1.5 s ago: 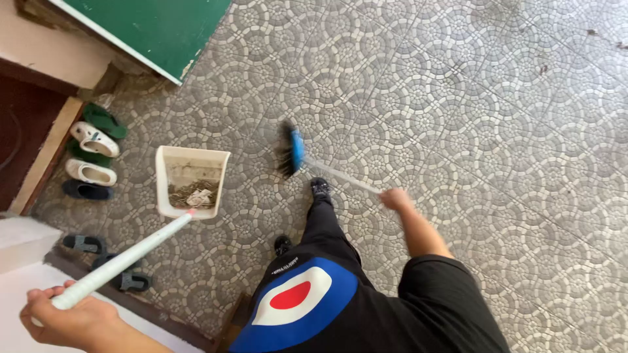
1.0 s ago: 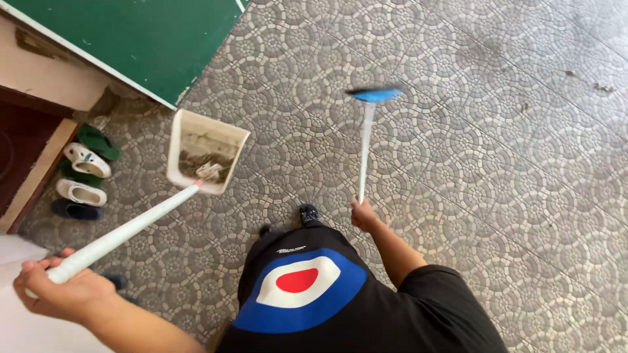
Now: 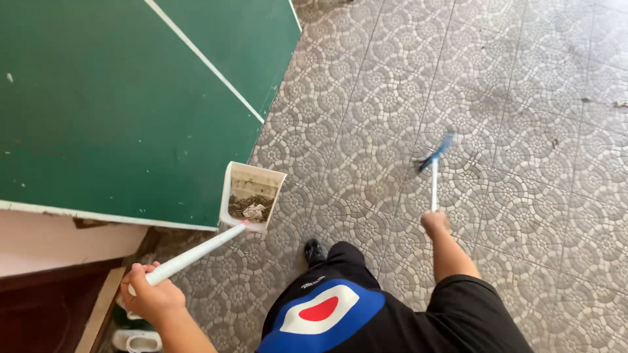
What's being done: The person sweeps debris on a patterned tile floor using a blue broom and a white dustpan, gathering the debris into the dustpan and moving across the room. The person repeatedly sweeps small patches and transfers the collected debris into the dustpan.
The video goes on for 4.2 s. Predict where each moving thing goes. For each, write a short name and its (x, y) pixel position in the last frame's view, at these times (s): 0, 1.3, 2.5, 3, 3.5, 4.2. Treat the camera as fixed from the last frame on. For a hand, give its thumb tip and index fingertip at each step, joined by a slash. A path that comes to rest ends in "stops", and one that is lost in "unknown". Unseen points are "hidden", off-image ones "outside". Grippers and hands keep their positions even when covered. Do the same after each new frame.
blue broom with white handle: (437, 154) (522, 78) (487, 23) outside outside outside
white long-handled dustpan: (251, 200) (336, 31) outside outside outside outside
left hand: (133, 268)/(140, 275) (226, 35)/(228, 44) outside outside outside outside
right hand: (428, 214)/(430, 214) (466, 134)/(459, 134) (457, 62)/(458, 62) outside (457, 21)/(456, 28) outside

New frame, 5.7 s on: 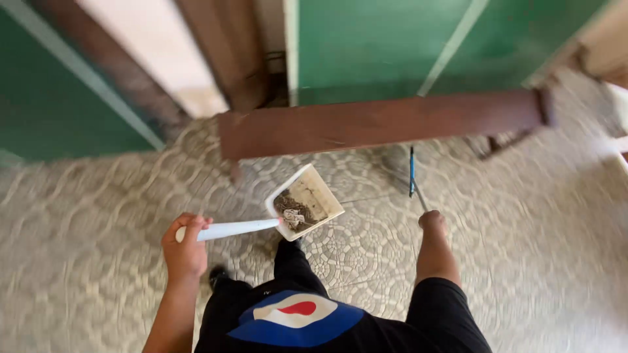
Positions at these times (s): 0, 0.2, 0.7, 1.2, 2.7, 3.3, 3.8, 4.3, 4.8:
blue broom with white handle: (412, 173) (379, 173) (269, 235) (176, 279) (218, 145) (162, 291) (38, 259) (109, 170) outside
white long-handled dustpan: (301, 205) (286, 228) (223, 330) outside (128, 310) outside outside outside outside
left hand: (202, 218)/(197, 227) (189, 265)/(184, 276) outside outside outside outside outside outside outside
right hand: (425, 216)/(432, 220) (385, 209)/(391, 209) (296, 271)/(295, 262) (312, 248)/(311, 248) (320, 156)/(319, 148) (224, 293)/(226, 277) (157, 196)/(161, 189) (150, 206)/(149, 204) (106, 284)/(109, 290)

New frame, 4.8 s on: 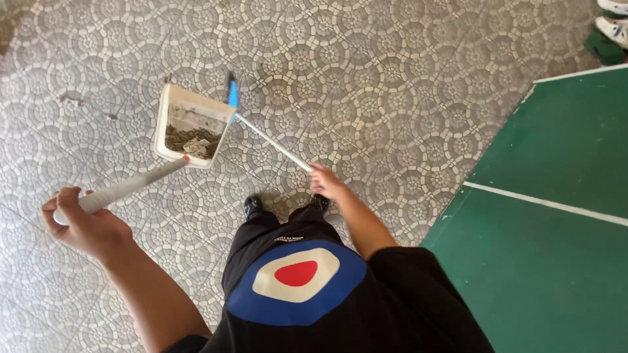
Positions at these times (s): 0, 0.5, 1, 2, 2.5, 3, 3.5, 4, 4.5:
blue broom with white handle: (234, 100) (413, 153) (326, 124) (456, 184) (365, 27) (314, 33) (508, 106) outside outside
white long-handled dustpan: (193, 129) (239, 127) (239, 135) (275, 53) outside outside outside outside outside
left hand: (63, 194)/(63, 205) (100, 168)/(101, 181) (137, 168)/(131, 179) (129, 52)/(123, 59) outside outside outside outside outside
right hand: (308, 177)/(304, 168) (426, 252)/(434, 247) (315, 189)/(315, 186) (425, 229)/(430, 232) (339, 107)/(343, 104) (389, 137)/(388, 133) (481, 143)/(482, 149) (397, 66)/(394, 68) (473, 93)/(471, 93)

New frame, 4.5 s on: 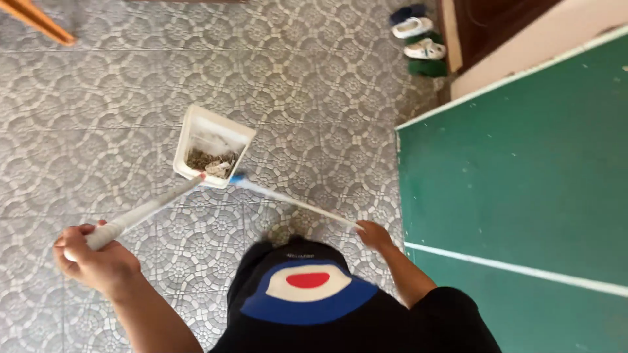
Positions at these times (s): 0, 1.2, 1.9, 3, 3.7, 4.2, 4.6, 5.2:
blue broom with white handle: (238, 179) (334, 18) outside (305, 46) (219, 219) (314, 67) (267, 179) (254, 122)
white long-handled dustpan: (213, 150) outside (195, 2) (320, 187) (357, 209) (352, 202) (400, 207) (391, 196)
left hand: (72, 231)/(80, 240) (116, 17)/(125, 23) (151, 52)/(158, 57) (415, 242)/(420, 237) (453, 252)/(458, 246) (453, 243)/(456, 238) (519, 231)/(520, 227) (540, 202)/(529, 193)
right hand: (356, 230)/(356, 223) (352, 116)/(358, 121) (283, 22)/(290, 20) (340, 78)/(344, 76) (308, 104)/(296, 105) (357, 69)/(359, 70) (297, 147)/(293, 144) (337, 18)/(328, 23)

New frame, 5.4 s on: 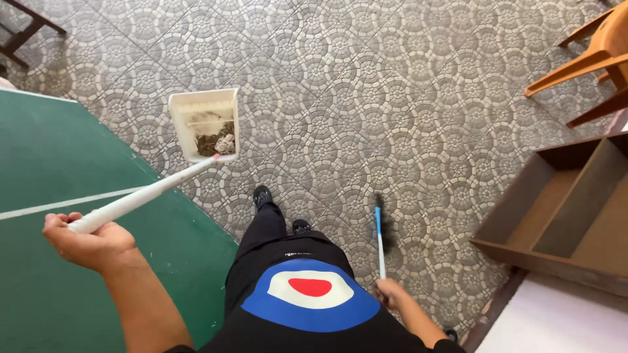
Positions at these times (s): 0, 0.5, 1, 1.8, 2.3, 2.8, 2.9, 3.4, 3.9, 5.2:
blue broom with white handle: (379, 222) (302, 122) (162, 151) (246, 2) (98, 121) outside outside (46, 41) outside outside
white long-handled dustpan: (208, 128) (153, 140) (63, 123) (61, 60) outside outside outside outside outside outside
left hand: (55, 223)/(67, 227) outside/(1, 244) outside outside outside outside outside outside outside outside
right hand: (375, 289)/(377, 288) (291, 153)/(300, 157) (274, 160)/(274, 156) (271, 86)/(276, 85) (194, 98)/(190, 101) (224, 13)/(234, 18) (210, 8)/(218, 17) (139, 40)/(141, 42) outside outside

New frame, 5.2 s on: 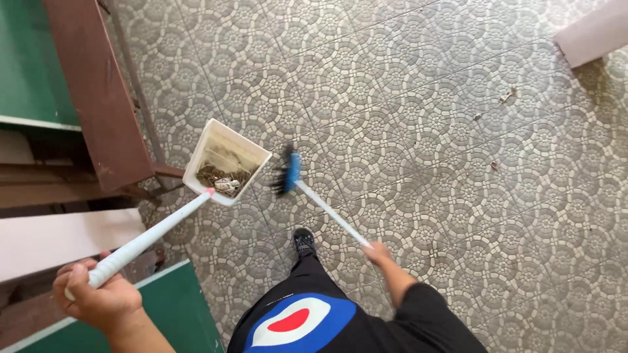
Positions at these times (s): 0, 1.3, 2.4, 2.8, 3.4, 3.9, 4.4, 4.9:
blue broom with white handle: (292, 174) (177, 110) (161, 67) (353, 39) outside outside outside outside
white long-handled dustpan: (226, 166) (105, 20) outside outside outside outside outside outside
left hand: (82, 272)/(82, 281) outside outside outside outside outside outside outside
right hand: (361, 243)/(365, 250) (239, 158)/(242, 160) (226, 92)/(224, 92) (367, 114)/(369, 124) (310, 54)/(310, 58) (227, 23)/(229, 25) (318, 17)/(312, 14) outside

